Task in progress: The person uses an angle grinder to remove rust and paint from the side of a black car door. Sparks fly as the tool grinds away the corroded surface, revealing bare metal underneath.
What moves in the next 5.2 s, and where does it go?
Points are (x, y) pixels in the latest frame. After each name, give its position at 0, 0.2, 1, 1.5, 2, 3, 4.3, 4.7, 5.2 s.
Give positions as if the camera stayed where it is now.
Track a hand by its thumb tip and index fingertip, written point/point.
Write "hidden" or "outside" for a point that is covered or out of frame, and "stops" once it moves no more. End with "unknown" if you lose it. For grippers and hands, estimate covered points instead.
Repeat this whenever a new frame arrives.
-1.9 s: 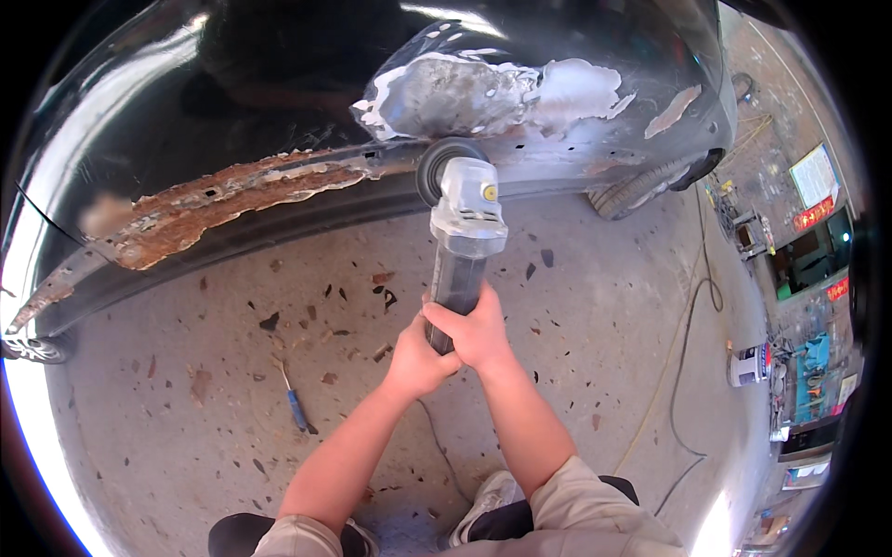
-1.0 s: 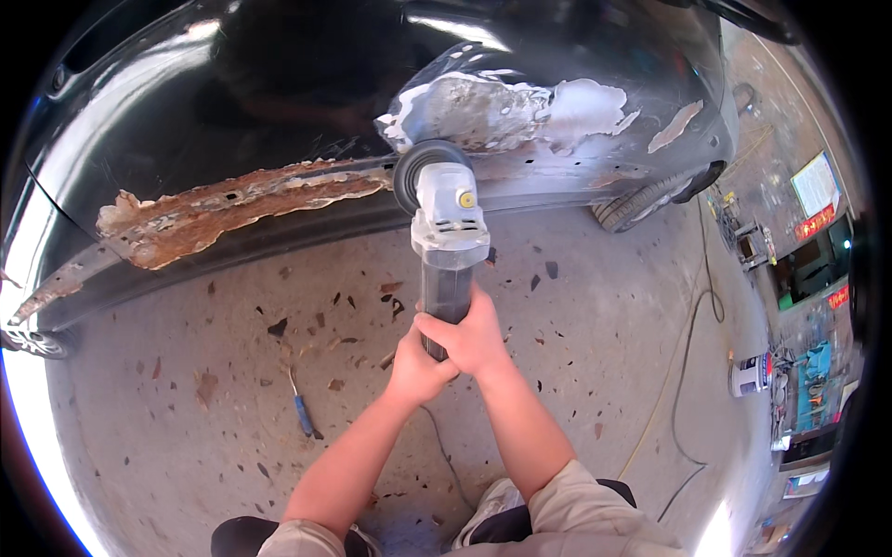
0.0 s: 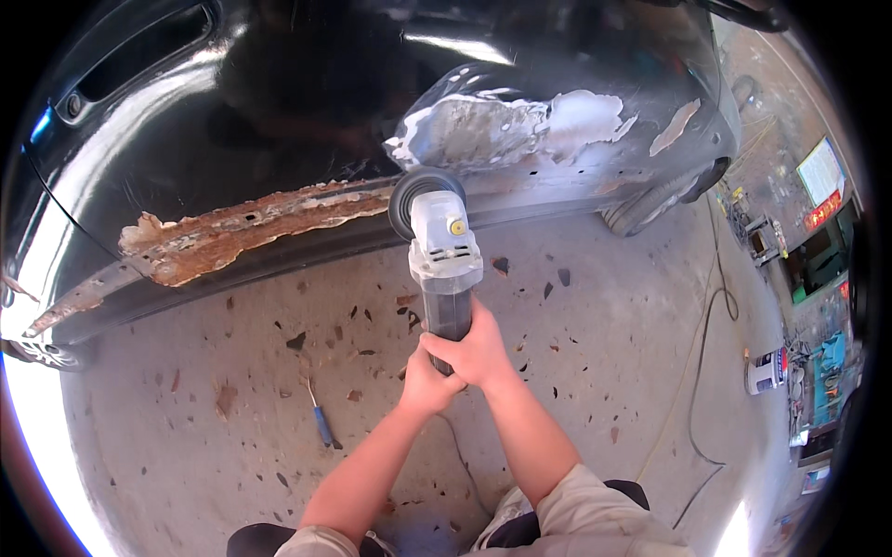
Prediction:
grey angle grinder: (446, 274) (449, 271) (454, 271) (444, 271) (446, 269) (452, 254) (448, 261) (452, 252) (408, 272)
left hand: (471, 367)/(450, 333) (472, 366)/(451, 332) (477, 364)/(455, 335) (473, 363)/(452, 334) (472, 362)/(449, 335) (480, 355)/(460, 326) (505, 351)/(488, 318) (506, 351)/(491, 321) (499, 343)/(480, 313)
right hand: (427, 334)/(437, 302) (430, 332)/(439, 304) (435, 330)/(444, 307) (431, 331)/(441, 310) (427, 330)/(437, 310) (432, 323)/(445, 299) (443, 321)/(466, 294) (441, 323)/(464, 296) (425, 333)/(444, 294)

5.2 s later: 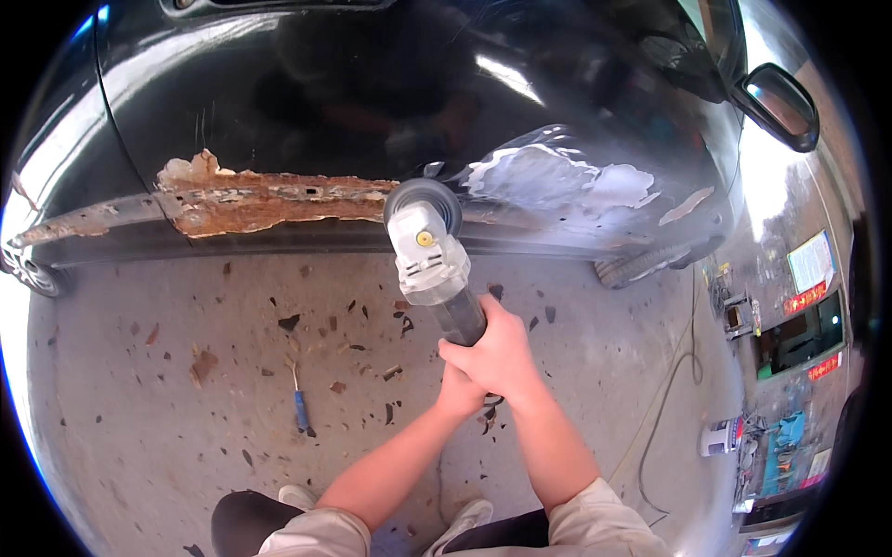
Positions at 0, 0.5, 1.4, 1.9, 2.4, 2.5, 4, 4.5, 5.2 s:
grey angle grinder: (438, 283) (449, 284) (449, 277) (441, 278) (442, 278) (471, 279) (459, 270) (457, 268) (442, 279)
left hand: (506, 362)/(491, 332) (514, 359)/(500, 334) (522, 360)/(510, 337) (524, 356)/(512, 335) (526, 356)/(516, 340) (530, 358)/(520, 341) (527, 352)/(518, 335) (525, 351)/(516, 329) (523, 352)/(509, 325)
right hand: (446, 341)/(466, 309) (455, 340)/(473, 308) (463, 341)/(483, 311) stops

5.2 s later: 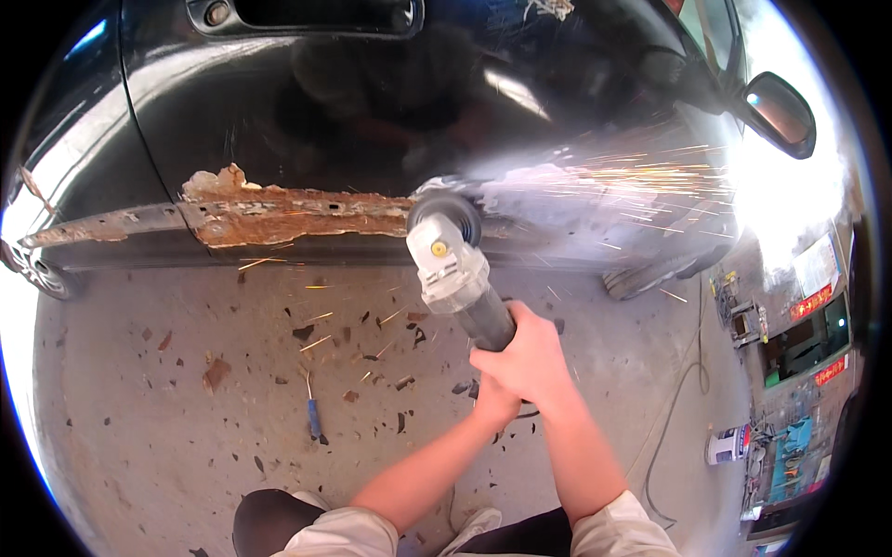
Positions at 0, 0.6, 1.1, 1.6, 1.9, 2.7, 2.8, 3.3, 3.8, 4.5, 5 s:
grey angle grinder: (459, 290) (463, 285) (465, 283) (480, 297) (530, 348) (494, 355) (490, 363) (482, 368) (410, 347) (388, 307) (382, 309)
left hand: (536, 360)/(522, 335) (537, 361)/(524, 336) (537, 361)/(527, 341) (543, 370)/(533, 360) (575, 429)/(567, 416) (504, 451)/(467, 411) (497, 462)/(448, 406) (445, 482)/(418, 438) (363, 444)/(331, 378) (348, 396)/(319, 342) (340, 393)/(317, 354)
right hand: (480, 349)/(499, 316) (484, 350)/(505, 317) (487, 350)/(507, 315) (494, 355)/(511, 325) (533, 406)/(547, 381) (478, 426)/(475, 407) (470, 432)/(468, 414) (427, 418)/(431, 409) (351, 383)/(362, 359) (339, 336)/(345, 322) (340, 334)/(345, 322)

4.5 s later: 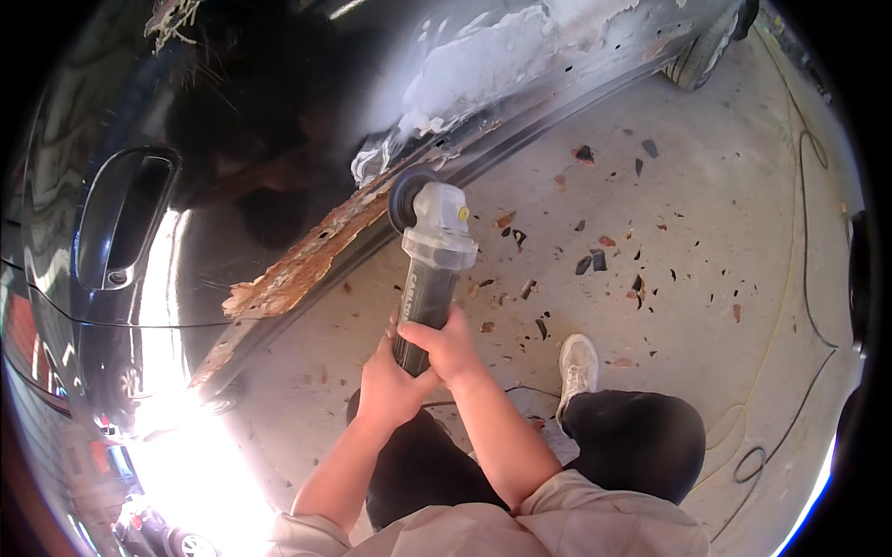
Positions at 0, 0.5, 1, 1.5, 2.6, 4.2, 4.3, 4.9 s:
grey angle grinder: (435, 267) (433, 271) (425, 270) (423, 267) (416, 271) (409, 276) (411, 277) (418, 278)
left hand: (442, 365)/(401, 329) (438, 363)/(408, 337) (435, 366)/(410, 344) (433, 368)/(410, 346) (427, 372)/(407, 352) stops
right hand: (402, 327)/(405, 307) (402, 325)/(406, 306) (396, 327)/(402, 309) (392, 325)/(400, 308) stops

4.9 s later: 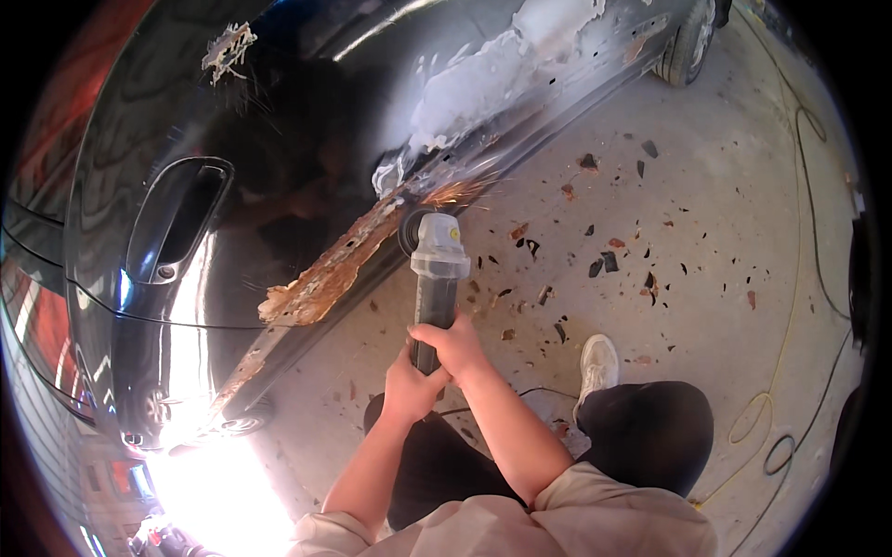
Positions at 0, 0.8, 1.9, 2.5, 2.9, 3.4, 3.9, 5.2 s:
grey angle grinder: (439, 281) (450, 271) (458, 246) (461, 246) (454, 248) (455, 247) (456, 250) (473, 239)
left hand: (453, 365)/(434, 354) (455, 357)/(434, 346) (463, 341)/(437, 325) (464, 340)/(442, 324) (462, 341)/(441, 327) (465, 341)/(441, 326) (463, 343)/(440, 328) (470, 331)/(445, 314)
right hand: (414, 328)/(420, 317) (421, 316)/(425, 309) (427, 296)/(431, 291) (430, 293)/(434, 290) (425, 296)/(429, 292) (427, 296)/(432, 292) (428, 297)/(431, 294) (442, 283)/(443, 280)

